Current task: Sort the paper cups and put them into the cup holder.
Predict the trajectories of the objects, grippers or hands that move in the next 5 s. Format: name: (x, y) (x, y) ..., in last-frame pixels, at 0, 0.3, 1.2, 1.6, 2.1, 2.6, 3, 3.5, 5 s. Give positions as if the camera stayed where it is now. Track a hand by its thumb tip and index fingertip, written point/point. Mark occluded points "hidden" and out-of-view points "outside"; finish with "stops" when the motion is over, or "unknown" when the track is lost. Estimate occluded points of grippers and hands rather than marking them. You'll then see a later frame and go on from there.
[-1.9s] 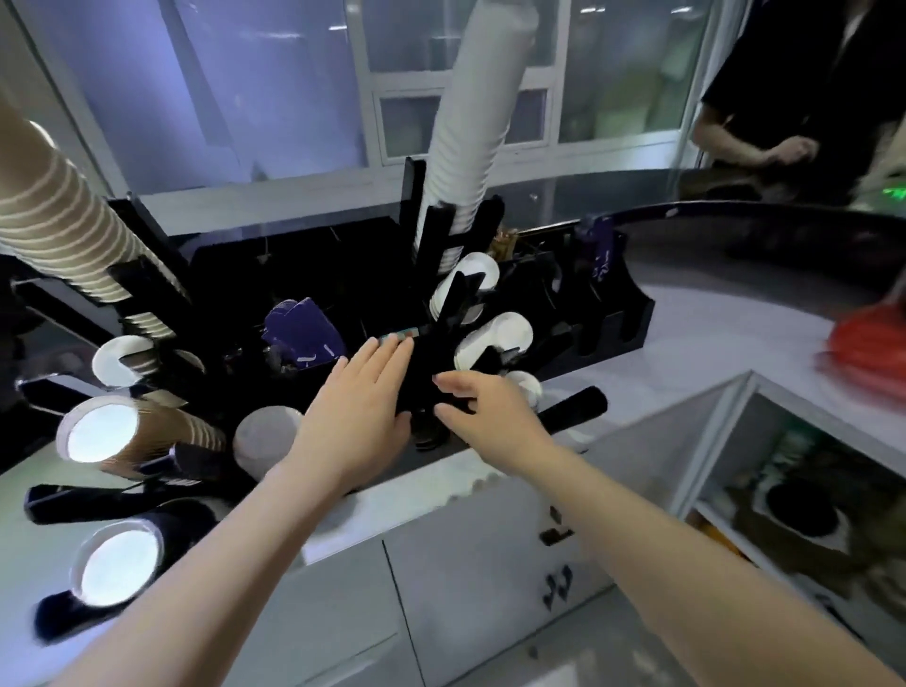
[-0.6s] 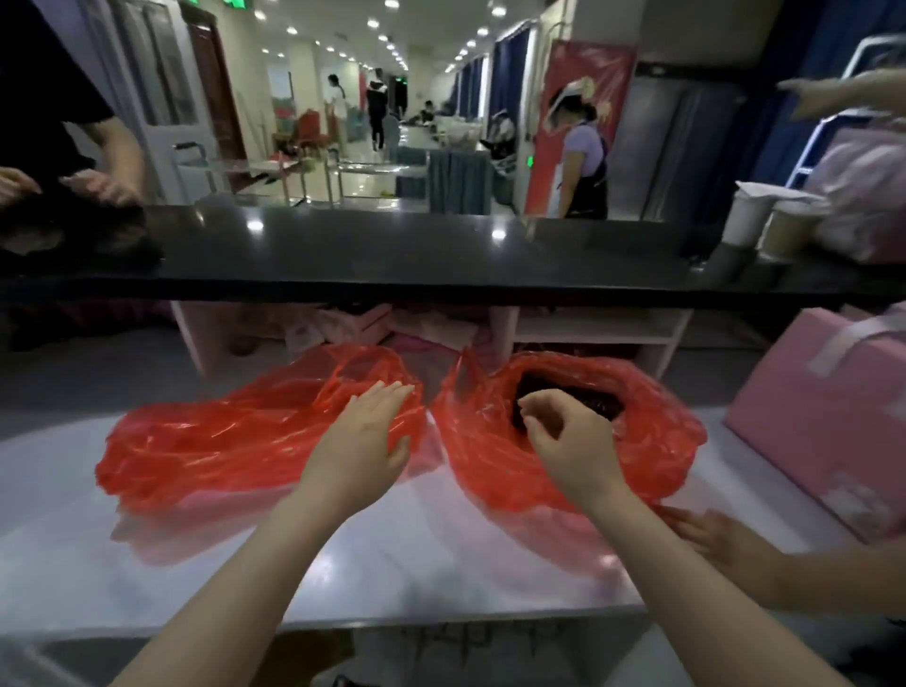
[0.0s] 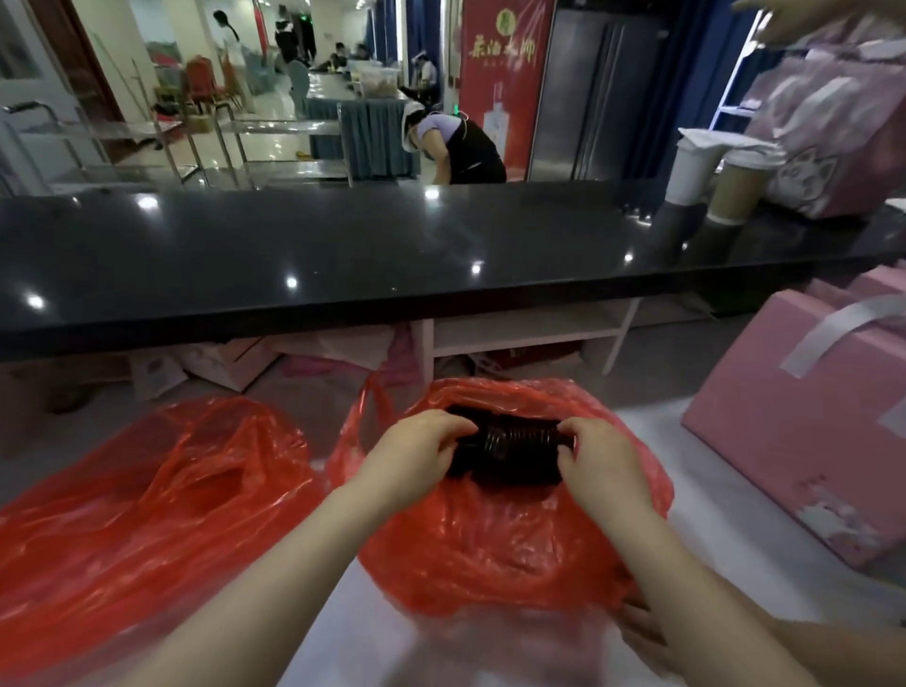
stack of black cup lids: (507, 448) (529, 442) (522, 435) (515, 441) (523, 411) (520, 392) (513, 403) (467, 396) (474, 413)
left hand: (448, 438)/(477, 420) (488, 439)/(488, 401) (455, 425)/(478, 399) (460, 455)/(462, 402) (494, 437)/(489, 391) (472, 377)/(477, 344) (462, 404)/(470, 387) (450, 455)/(420, 385) (429, 469)/(424, 469)
right hand: (565, 445)/(555, 426) (583, 455)/(567, 419) (526, 449)/(531, 400) (535, 451)/(527, 399) (541, 407)/(542, 371) (534, 402)/(542, 351) (524, 409)/(536, 355) (475, 410)/(476, 353) (491, 432)/(502, 377)

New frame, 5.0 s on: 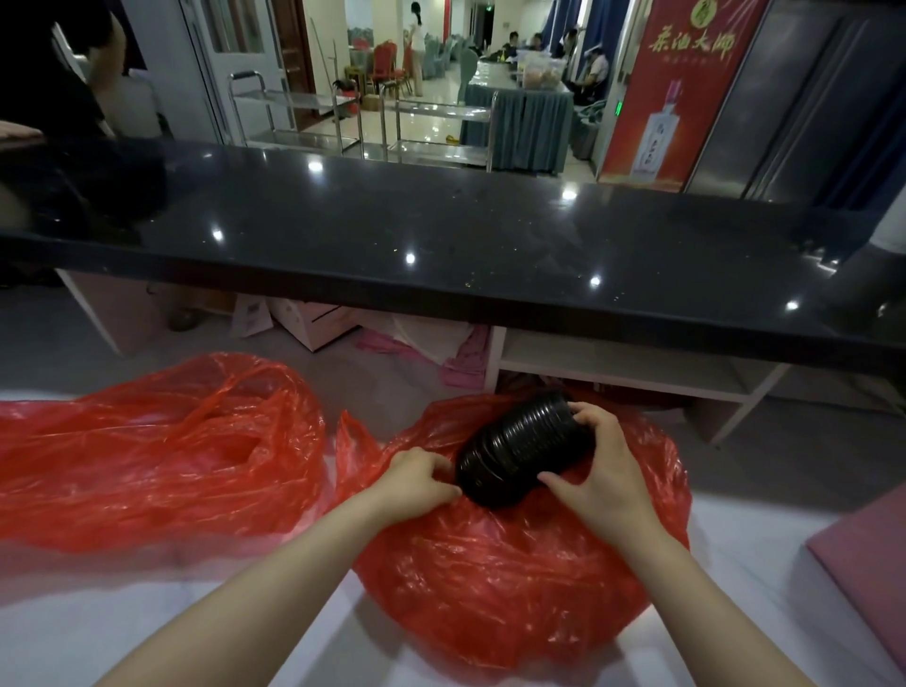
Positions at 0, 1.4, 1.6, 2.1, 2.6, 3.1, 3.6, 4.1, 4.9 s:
stack of black cup lids: (521, 448) outside hidden hidden hidden hidden hidden hidden outside
left hand: (459, 489)/(455, 486) outside unknown
right hand: (537, 475)/(567, 415) outside unknown

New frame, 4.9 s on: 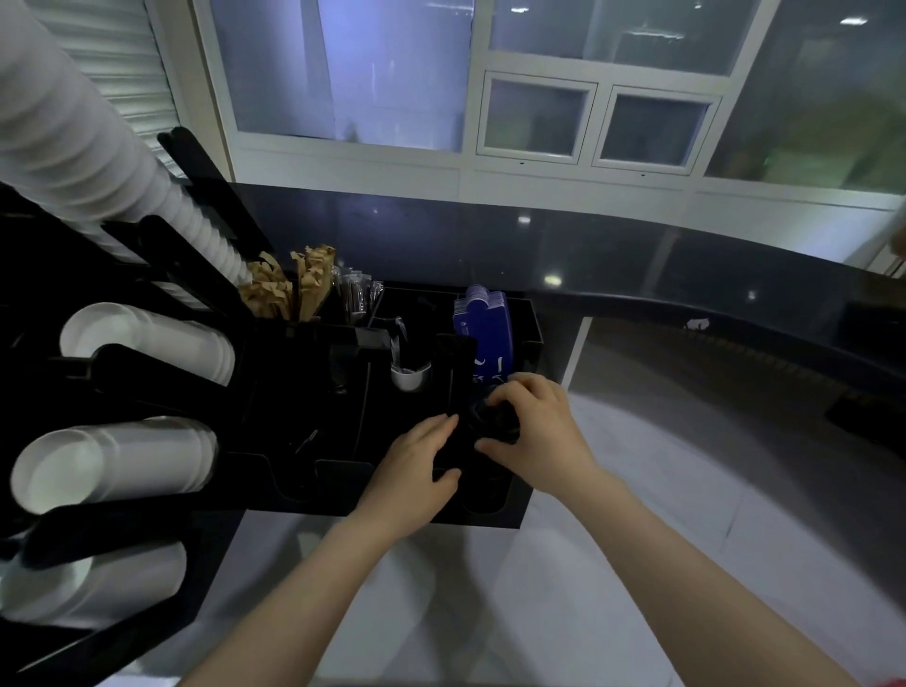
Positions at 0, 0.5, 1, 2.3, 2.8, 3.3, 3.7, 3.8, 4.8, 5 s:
short stack of black cup lids: hidden hidden (508, 392) (410, 428) (422, 450) (421, 455) (411, 462) stops
left hand: (458, 463)/(453, 406) (466, 468)/(460, 407) (466, 467)/(467, 423) (362, 448)/(346, 391) (374, 481)/(359, 408) (370, 485)/(361, 411) (376, 483)/(361, 409) (376, 485)/(360, 409) (388, 503)/(364, 424) (387, 503)/(367, 425)
right hand: (476, 444)/(488, 394) (481, 443)/(503, 379) (487, 429)/(515, 361) (388, 469)/(397, 392) (373, 490)/(395, 409) (413, 520)/(414, 495) (411, 503)/(391, 456) (401, 501)/(382, 453) (474, 471)/(483, 427) (474, 477)/(479, 392)

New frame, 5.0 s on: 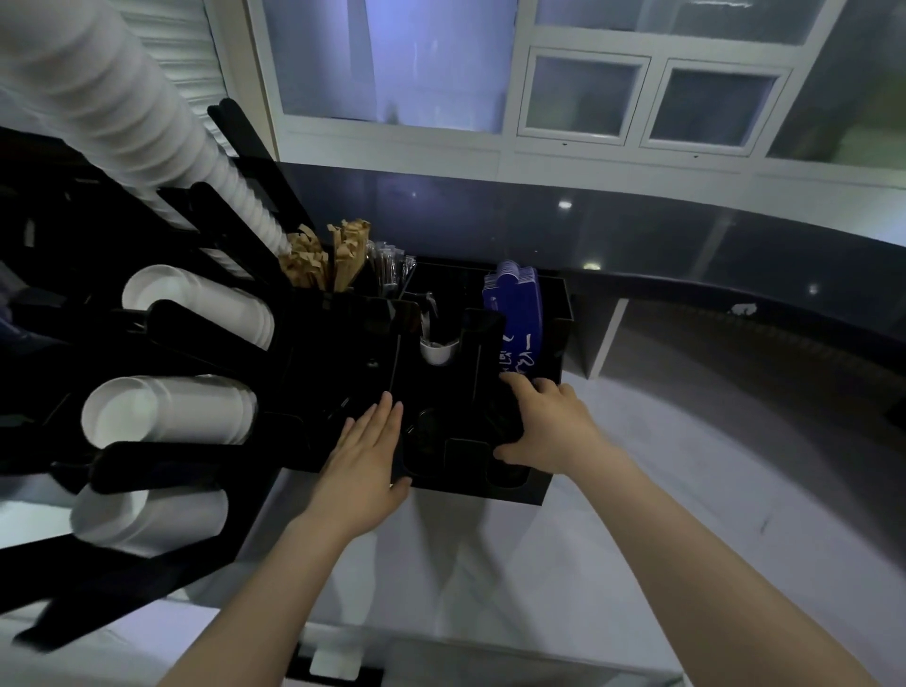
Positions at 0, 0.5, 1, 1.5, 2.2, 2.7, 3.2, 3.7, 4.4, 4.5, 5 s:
short stack of black cup lids: (507, 407) (513, 389) (346, 376) (345, 407) (355, 413) (357, 415) (346, 414) (346, 414) (346, 414) (346, 414) hidden
short stack of black cup lids: hidden hidden hidden hidden hidden hidden hidden (516, 416) (518, 392) (521, 390) (444, 369)
left hand: (412, 469)/(395, 393) (410, 467)/(391, 390) (325, 472)/(274, 401) (323, 461)/(283, 397) (316, 467)/(290, 398) (320, 466)/(297, 396) (410, 454)/(413, 391) (443, 483)/(455, 413) (438, 477)/(451, 406) (436, 477)/(448, 407) (397, 459)/(381, 343)
right hand: (497, 450)/(506, 367) (493, 430)/(518, 344) (325, 421)/(338, 330) (318, 451)/(334, 386) (343, 456)/(342, 400) (340, 469)/(333, 393) (477, 437)/(476, 405) (496, 458)/(507, 383) (501, 436)/(521, 370) (503, 429)/(531, 364) (404, 421)/(461, 322)

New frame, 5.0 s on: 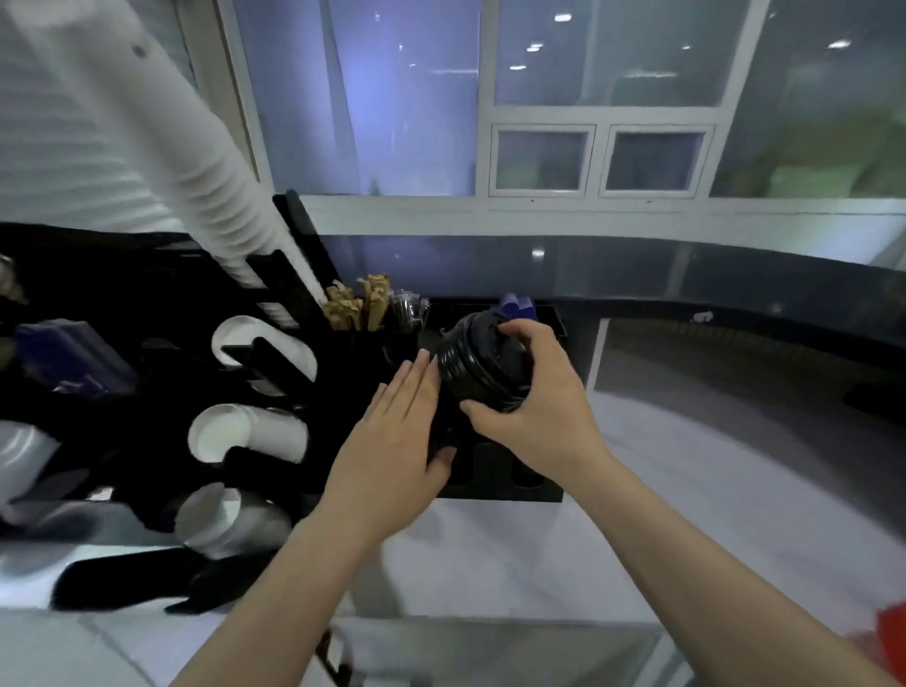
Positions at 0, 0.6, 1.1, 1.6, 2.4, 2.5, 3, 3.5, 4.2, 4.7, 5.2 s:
short stack of black cup lids: (486, 361) outside outside (121, 463) (179, 462) (181, 460) (192, 471) (181, 485) outside hidden hidden
left hand: (452, 441)/(435, 349) outside outside (39, 509)/(53, 437) (54, 547)/(100, 474) (52, 546)/(99, 472) (50, 543)/(99, 474) (49, 546)/(98, 475) (4, 440)/(23, 357) (262, 440)/(267, 354) (444, 499)/(431, 431)
right hand: (461, 402)/(494, 327) outside outside (99, 498)/(144, 441) (170, 504)/(191, 438) (170, 506)/(194, 440) (171, 512)/(196, 448) (167, 530)/(176, 467) (25, 420)/(38, 387) (325, 475)/(332, 440) (527, 497)/(539, 450)

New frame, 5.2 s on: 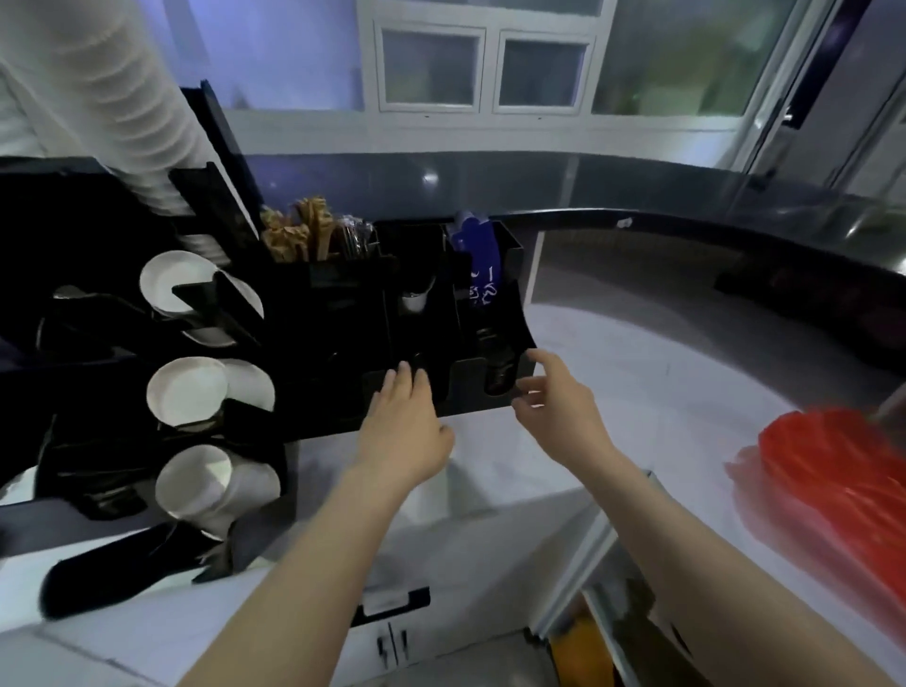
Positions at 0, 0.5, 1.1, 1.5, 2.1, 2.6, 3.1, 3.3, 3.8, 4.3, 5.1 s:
stack of black cup lids: hidden (490, 350) (490, 345) (493, 328) (413, 354) (11, 430) outside (20, 456) (116, 451) (127, 458) hidden
left hand: (444, 416)/(416, 356) (402, 412)/(378, 354) (400, 415)/(379, 354) (409, 413)/(383, 357) (413, 354)/(391, 314) outside outside outside outside outside outside
right hand: (518, 399)/(520, 357) (487, 372)/(481, 325) (493, 376)/(474, 315) (492, 358)/(485, 296) (407, 409)/(398, 310) outside outside (34, 501)/(24, 402) (124, 484)/(96, 417) (123, 502)/(118, 418) outside

